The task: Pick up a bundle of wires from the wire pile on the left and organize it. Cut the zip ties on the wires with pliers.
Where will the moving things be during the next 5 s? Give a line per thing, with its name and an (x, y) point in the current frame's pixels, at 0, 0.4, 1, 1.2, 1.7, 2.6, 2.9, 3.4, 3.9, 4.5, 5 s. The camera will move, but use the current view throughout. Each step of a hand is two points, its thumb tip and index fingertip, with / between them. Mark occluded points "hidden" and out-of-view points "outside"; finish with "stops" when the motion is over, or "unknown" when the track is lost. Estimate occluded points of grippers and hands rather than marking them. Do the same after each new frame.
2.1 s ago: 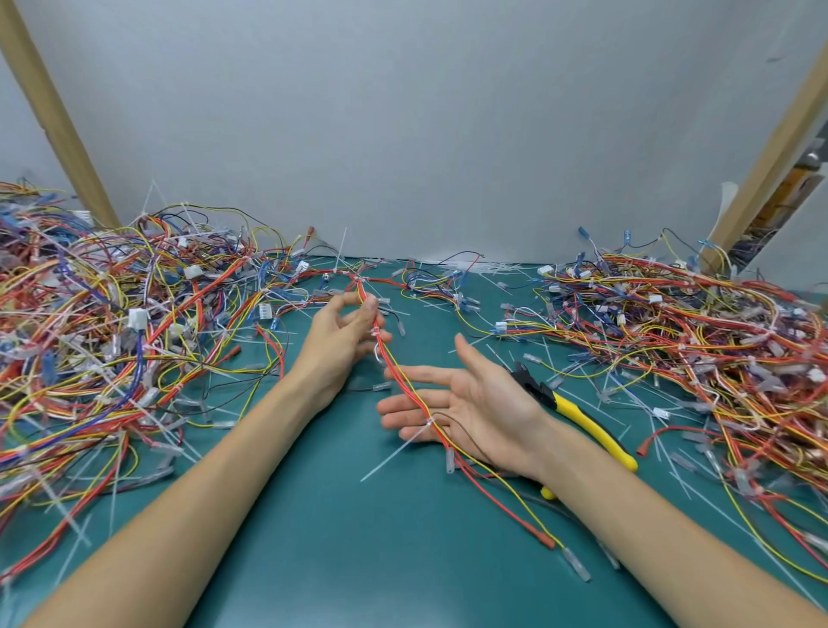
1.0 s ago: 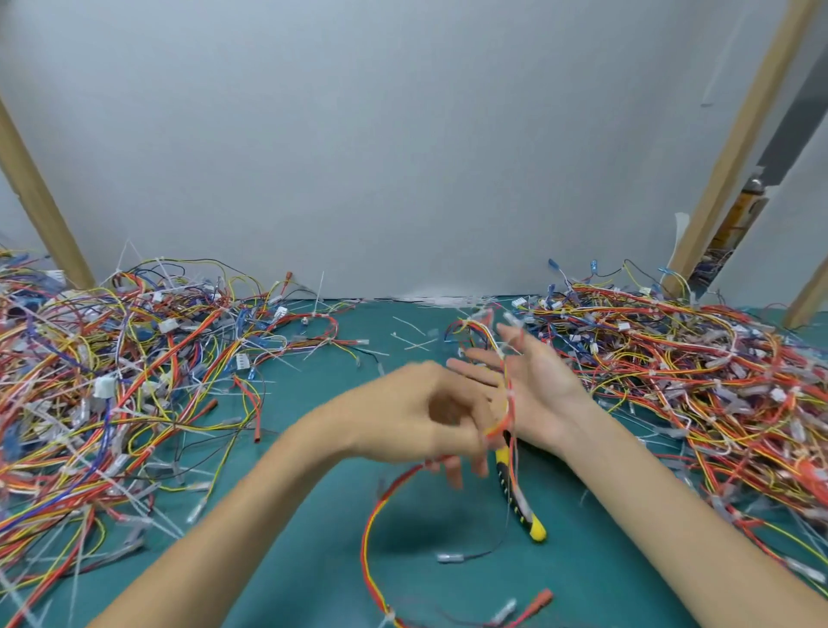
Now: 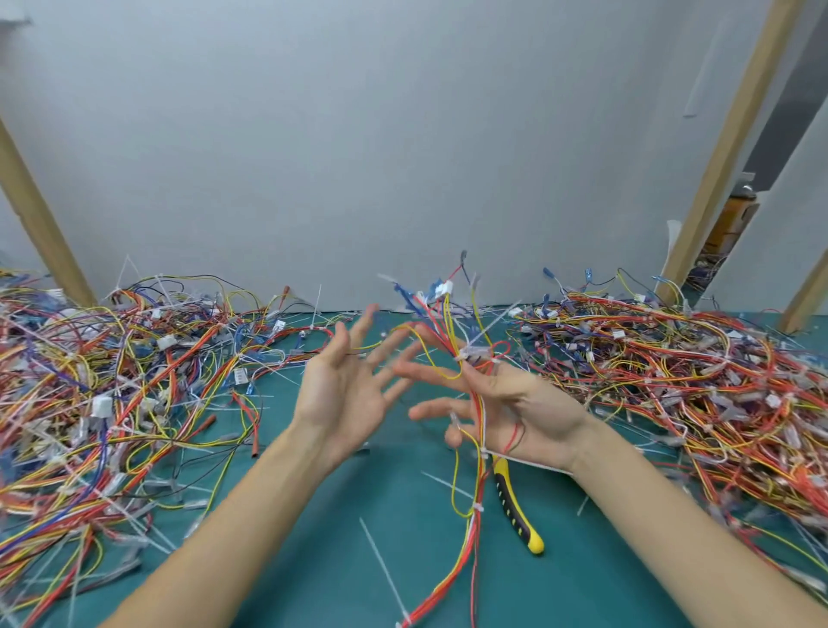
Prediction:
red and yellow wire bundle with zip ties: (481, 440) (494, 440) (493, 441) (492, 440) (488, 439) (474, 435) (445, 441) (394, 444) (362, 449) (362, 444) (360, 464)
yellow and black pliers: (508, 482) (508, 482) (508, 482) (508, 482) (508, 482) (508, 482) (508, 482) (508, 482) (506, 463) (487, 366) (469, 390)
left hand: (350, 318)/(389, 307) (327, 348)/(356, 331) (325, 351)/(353, 332) (325, 351)/(355, 332) (328, 348)/(361, 334) (398, 360)/(375, 410) (446, 373)/(453, 397) (411, 372)/(409, 384) (386, 372)/(385, 383) (393, 399)/(389, 394) (404, 398)/(396, 415)
right hand: (451, 369)/(411, 348) (477, 373)/(464, 351) (477, 374)/(462, 345) (470, 380)/(470, 358) (466, 390)/(455, 340) (460, 366)/(461, 332) (419, 404)/(427, 367) (462, 391)/(497, 414) (486, 474)/(537, 462) (475, 352)/(500, 383) (473, 353)/(463, 394)

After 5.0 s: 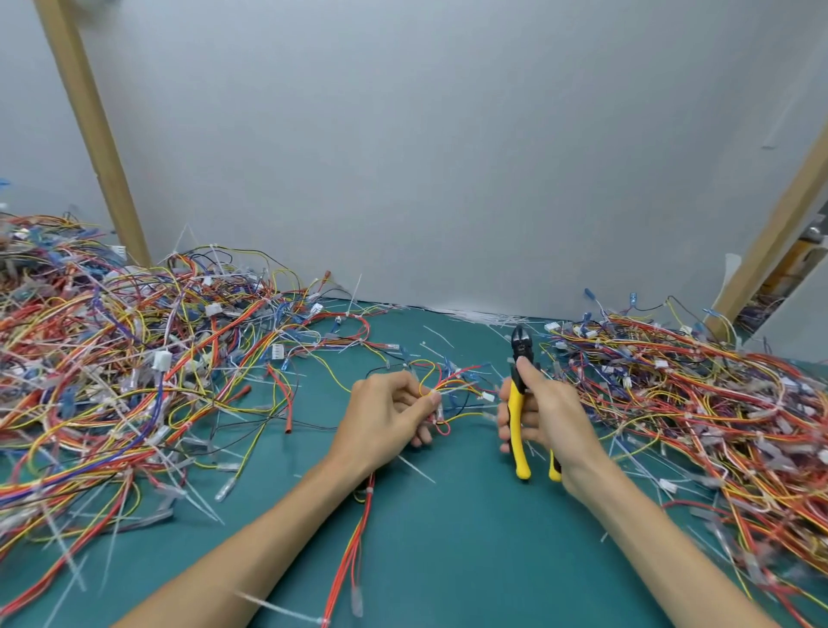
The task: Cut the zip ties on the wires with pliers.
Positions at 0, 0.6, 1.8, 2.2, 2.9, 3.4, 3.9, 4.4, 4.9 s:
yellow and black pliers: (524, 395) (498, 389) (533, 373) (521, 382) (530, 387) (516, 388) (518, 388) (519, 377) (487, 400)
left hand: (438, 395)/(428, 411) (419, 378)/(419, 403) (418, 379)/(422, 398) (417, 380)/(420, 399) (420, 382)/(420, 401) (419, 381)/(417, 402) (419, 381)/(418, 401) (424, 383)/(419, 404) (427, 383)/(420, 404)
right hand: (514, 361)/(497, 400) (484, 401)/(472, 407) (528, 383)/(511, 384) (512, 384)/(500, 398) (522, 389)/(505, 413) (515, 387)/(501, 409) (513, 385)/(500, 406) (505, 391)/(501, 402) (476, 434)/(500, 403)

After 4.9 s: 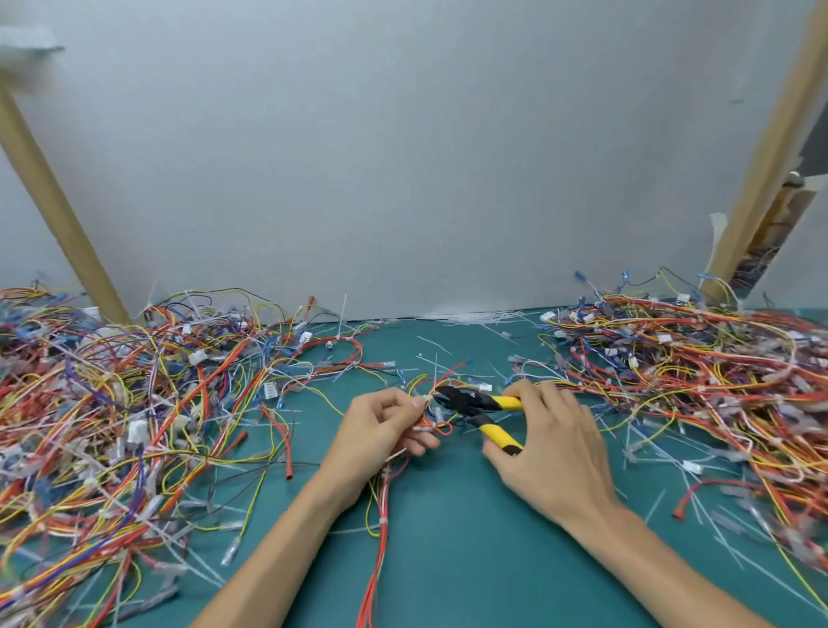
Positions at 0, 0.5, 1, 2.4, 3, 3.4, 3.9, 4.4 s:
red and yellow wire bundle with zip ties: (387, 469) (393, 474) (394, 478) (398, 479) (393, 480) (378, 485) stops
yellow and black pliers: (486, 416) (487, 420) (487, 425) (491, 422) (493, 427) stops
left hand: (425, 400)/(420, 424) (437, 415)/(435, 426) (439, 422)/(437, 427) (435, 421)/(443, 425) (435, 422)/(439, 430) (442, 419)/(433, 438) (434, 421)/(436, 438) (435, 419)/(435, 436)
right hand: (484, 444)/(504, 407) (483, 447)/(506, 413) (482, 450)/(508, 430) (486, 445)/(502, 406) (494, 446)/(521, 438) (502, 445)/(515, 424) (502, 448)/(525, 438) (499, 446)/(513, 422)

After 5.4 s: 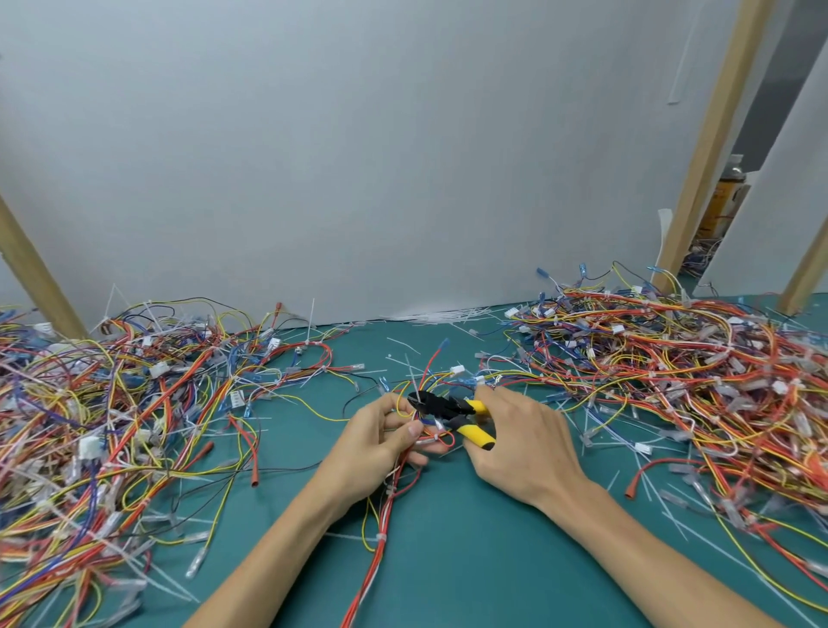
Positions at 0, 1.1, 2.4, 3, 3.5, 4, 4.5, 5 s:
red and yellow wire bundle with zip ties: (395, 475) (388, 475) (377, 481) (378, 482) (379, 487) stops
left hand: (417, 422)/(417, 422) (413, 414)/(418, 415) (413, 417)/(416, 430) (413, 419)/(416, 431) (410, 421)/(412, 437) stops
right hand: (460, 435)/(477, 417) (468, 433)/(487, 412) (469, 437)/(480, 405) (466, 432)/(481, 400) (468, 441)/(485, 419) (477, 439)/(488, 427) (464, 432)/(469, 416) (473, 434)/(484, 421)

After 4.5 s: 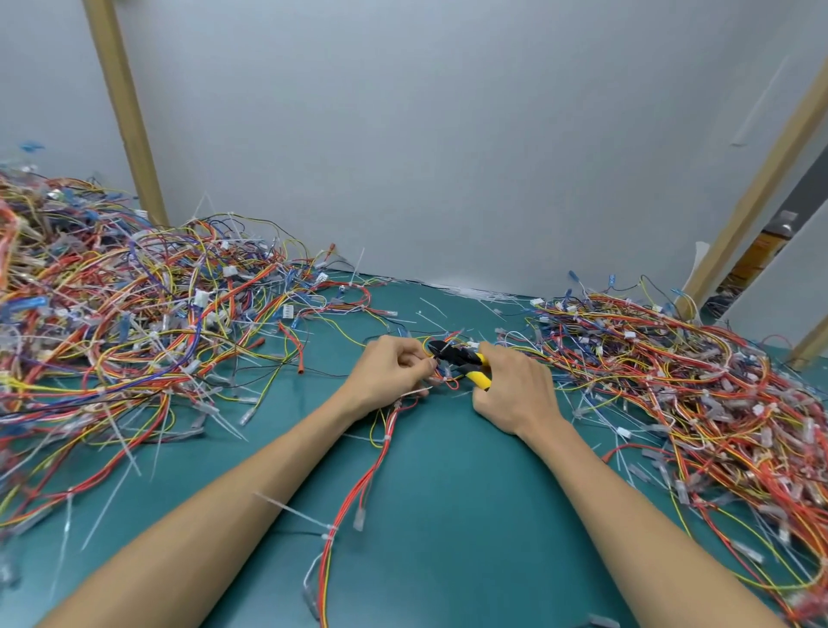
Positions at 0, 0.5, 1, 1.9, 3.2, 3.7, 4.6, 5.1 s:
red and yellow wire bundle with zip ties: (395, 410) (395, 407) (392, 405) (394, 405) (382, 386) (379, 389) (396, 380) (401, 386)
yellow and black pliers: (471, 364) (475, 365) (473, 365) (477, 368) (526, 344) (522, 346) (522, 346) (531, 341)
left hand: (432, 363)/(430, 374) (433, 358)/(431, 371) (429, 355)/(427, 367) (433, 355)/(430, 368) (427, 341)/(430, 341) (410, 363)/(424, 343) (412, 338)/(429, 321) (418, 344)/(430, 330)
right hand: (476, 384)/(484, 372) (483, 388)/(496, 379) (482, 387)/(492, 378) (488, 391)/(501, 383) (515, 355)/(533, 365) (511, 357)/(532, 366) (507, 355)/(523, 367) (516, 355)/(529, 365)

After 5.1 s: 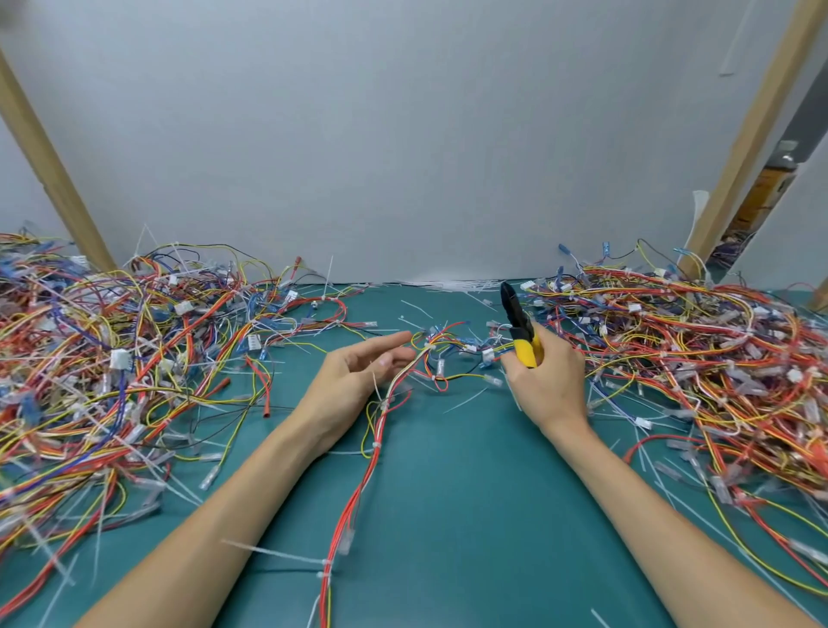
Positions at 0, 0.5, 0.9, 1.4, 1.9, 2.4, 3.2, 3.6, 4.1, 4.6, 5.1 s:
red and yellow wire bundle with zip ties: (384, 408) (372, 420) (400, 428) (392, 409) (398, 418) (377, 404) (386, 384) (394, 376) (407, 374) (405, 386) (400, 383)
yellow and black pliers: (523, 335) (556, 340) (563, 345) (558, 343) (554, 344) (554, 345) (550, 344) (550, 341) (547, 342) (507, 341) (477, 348)
left hand: (396, 358)/(408, 339) (362, 371)/(373, 382) (373, 417)/(420, 388) (405, 370)/(385, 381) (410, 396)/(394, 395) (399, 382)/(391, 382) (388, 348)/(395, 354) (393, 368)/(411, 327) (413, 357)/(401, 320) (410, 374)/(408, 345) (402, 364)/(396, 351)
right hand: (508, 354)/(524, 363) (528, 345)/(522, 338) (539, 346)/(528, 341) (536, 345)/(525, 342) (533, 343)/(523, 344) (530, 340)/(525, 348) (526, 341)/(520, 352) (524, 339)/(515, 352) (520, 339)/(512, 353) (476, 367)/(491, 346) (469, 387)/(481, 338)

